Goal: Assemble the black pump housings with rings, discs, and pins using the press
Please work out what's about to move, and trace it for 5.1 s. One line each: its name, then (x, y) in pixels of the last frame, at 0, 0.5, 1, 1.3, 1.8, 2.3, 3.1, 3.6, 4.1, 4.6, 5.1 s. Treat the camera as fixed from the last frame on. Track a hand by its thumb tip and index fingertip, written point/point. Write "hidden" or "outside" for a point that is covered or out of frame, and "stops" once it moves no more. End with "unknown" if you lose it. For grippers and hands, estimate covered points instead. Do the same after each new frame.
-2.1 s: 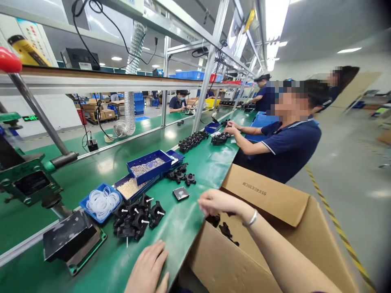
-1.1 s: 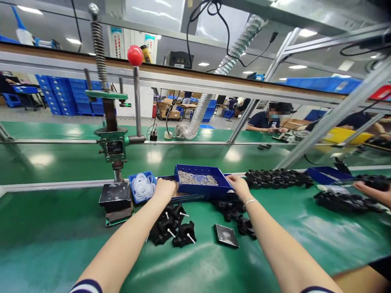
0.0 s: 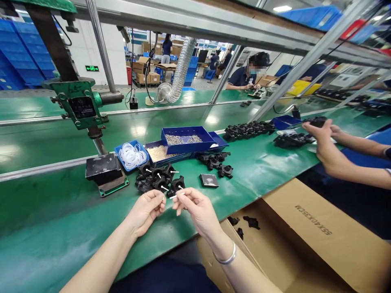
black pump housing: (225, 171) (225, 171) (225, 171) (225, 171) (231, 166) (200, 194) (170, 198) (174, 197) (177, 194) (185, 195) (192, 184)
white plastic pin: (173, 197) (170, 197) (170, 199) (178, 202) (236, 161) (210, 197) (190, 198) (182, 198) (183, 197) (196, 190) (208, 183)
left hand: (166, 195)/(162, 200) (168, 196)/(166, 202) (169, 195)/(167, 203) (176, 210)/(170, 201) (180, 217)/(184, 197) (198, 200)/(205, 180) (169, 185)/(175, 181) (174, 188)/(175, 179) (182, 191)/(180, 180) (188, 193)/(187, 182) (201, 174)/(194, 166)
right hand: (179, 195)/(177, 196) (174, 199)/(175, 202) (172, 204)/(170, 205) (186, 202)/(182, 204) (240, 162)/(236, 166) (210, 205)/(207, 203) (194, 202)/(188, 205) (188, 202)/(183, 206) (187, 204)/(185, 209) (195, 203)/(189, 203) (215, 183)/(212, 172)

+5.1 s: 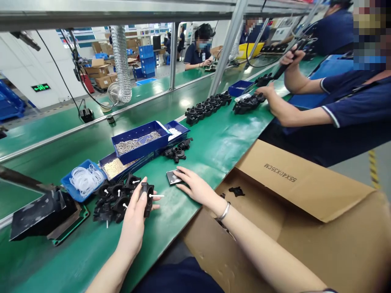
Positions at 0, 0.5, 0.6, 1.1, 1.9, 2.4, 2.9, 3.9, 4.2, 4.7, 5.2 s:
square metal plate: (174, 177) (171, 183) (171, 184) (168, 191) stops
black pump housing: (147, 199) (174, 179) (173, 180) (155, 170) (140, 176) stops
white plastic pin: (156, 196) hidden hidden hidden (143, 175) stops
white plastic pin: hidden hidden hidden hidden hidden (172, 128) (161, 185) (150, 202) (153, 204) (155, 202) (160, 186)
left hand: (145, 191)/(144, 179) (180, 187)/(184, 172) (179, 189)/(185, 174) (157, 169)/(156, 166) (116, 168)/(114, 172) (115, 162)/(115, 167) (148, 195)/(150, 200) (146, 199)/(147, 205) (148, 197)/(149, 206) (153, 198)/(152, 203) (163, 201)/(151, 186)
right hand: (177, 184)/(173, 172) (189, 177)/(187, 172) (189, 179)/(186, 175) (189, 162)/(185, 163) (165, 138)/(166, 136) (170, 122)/(172, 127) (162, 181)/(164, 180) (156, 203)/(155, 206) (157, 206)/(157, 209) (160, 209)/(155, 211) (166, 180)/(166, 185)

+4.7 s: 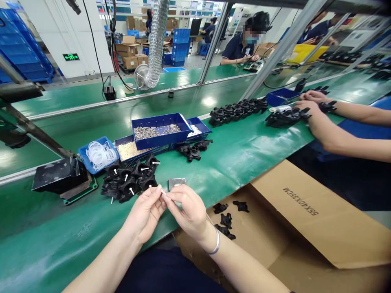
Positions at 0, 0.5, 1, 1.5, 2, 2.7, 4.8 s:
black pump housing: (193, 155) (193, 155) (193, 155) (156, 185) (157, 190) (161, 184) hidden
white plastic pin: (164, 192) (172, 178) (184, 170) (172, 190) (162, 189) hidden hidden
left hand: (163, 188)/(160, 192) (172, 193)/(163, 175) (158, 175)/(173, 176) (142, 173)/(159, 168) (150, 175)/(163, 171) (161, 181)/(168, 172) unknown
right hand: (168, 200)/(164, 201) (179, 174)/(177, 178) (183, 176)/(181, 180) (176, 195)/(172, 197) (169, 196)/(163, 195) (168, 192)/(164, 199) (185, 114)/(186, 114)

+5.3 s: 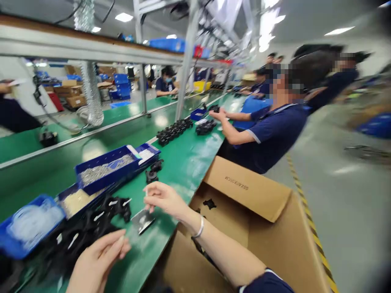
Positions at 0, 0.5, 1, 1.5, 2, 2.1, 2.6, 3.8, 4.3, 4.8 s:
black pump housing: (152, 176) (152, 176) (152, 176) (152, 176) (150, 178) (151, 178) (144, 205) (115, 232) (115, 230) (126, 225)
white plastic pin: (147, 192) (132, 227) (121, 253) (121, 258) (150, 177) (149, 174) (145, 197) (117, 233) (119, 231) hidden
tiny beige ring: hidden (123, 250) (119, 254) (119, 258) hidden hidden hidden hidden hidden hidden
left hand: (126, 244)/(125, 237) (124, 252)/(123, 250) (119, 256)/(122, 256) (122, 259)/(125, 259) (142, 254)/(139, 230) (142, 253)/(140, 232) (147, 234)/(139, 207) (101, 234)/(108, 214) (110, 235)/(113, 215) (123, 230)/(126, 211)
right hand: (144, 200)/(145, 195) (134, 234)/(132, 231) (124, 253)/(128, 257) (123, 255)/(127, 260) (149, 182)/(149, 185) (147, 175)/(150, 178) (147, 204)/(150, 208) (123, 233)/(121, 244) (124, 234)/(127, 245) (132, 229)/(132, 241)

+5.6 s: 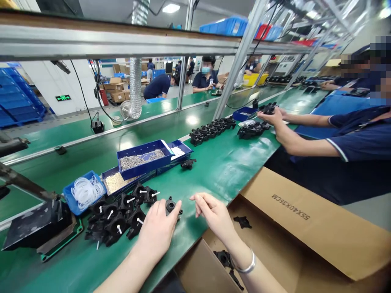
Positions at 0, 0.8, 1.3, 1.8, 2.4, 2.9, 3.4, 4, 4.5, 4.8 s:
black pump housing: (171, 208) (158, 186) (152, 189) stops
white plastic pin: hidden hidden hidden hidden hidden (176, 143) (161, 199) (148, 211) (146, 211) (150, 215)
tiny beige ring: hidden hidden hidden hidden hidden hidden (141, 209) (144, 211) (145, 211) (148, 215)
left hand: (173, 217)/(179, 201) (116, 180)/(116, 180) (125, 178)/(125, 179) (117, 179)/(121, 179) (117, 181)/(115, 184) unknown
right hand: (195, 196)/(190, 200) (156, 191)/(157, 176) (174, 162)/(170, 167) (165, 155)/(166, 151) (163, 152)/(165, 150) (175, 137)/(175, 140) (161, 201)/(160, 201) (151, 211)/(151, 212) (153, 211)/(149, 213) (158, 216)/(150, 218)

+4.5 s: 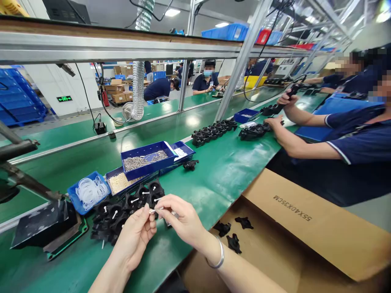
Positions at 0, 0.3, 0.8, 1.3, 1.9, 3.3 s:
black pump housing: (190, 165) (190, 165) (190, 165) (188, 163) (165, 211) (155, 208)
white plastic pin: (153, 211) (156, 215) (159, 211) (186, 155) (177, 209) hidden
left hand: (153, 206)/(153, 215) (155, 206)/(157, 217) (159, 206)/(158, 220) (170, 211)/(169, 206) (161, 201)/(165, 195) (151, 207)/(158, 198)
right hand: (160, 210)/(155, 213) (164, 215)/(157, 217) (166, 214)/(161, 215) (186, 159)/(186, 163) (180, 210)/(172, 214) (156, 217)/(163, 233)

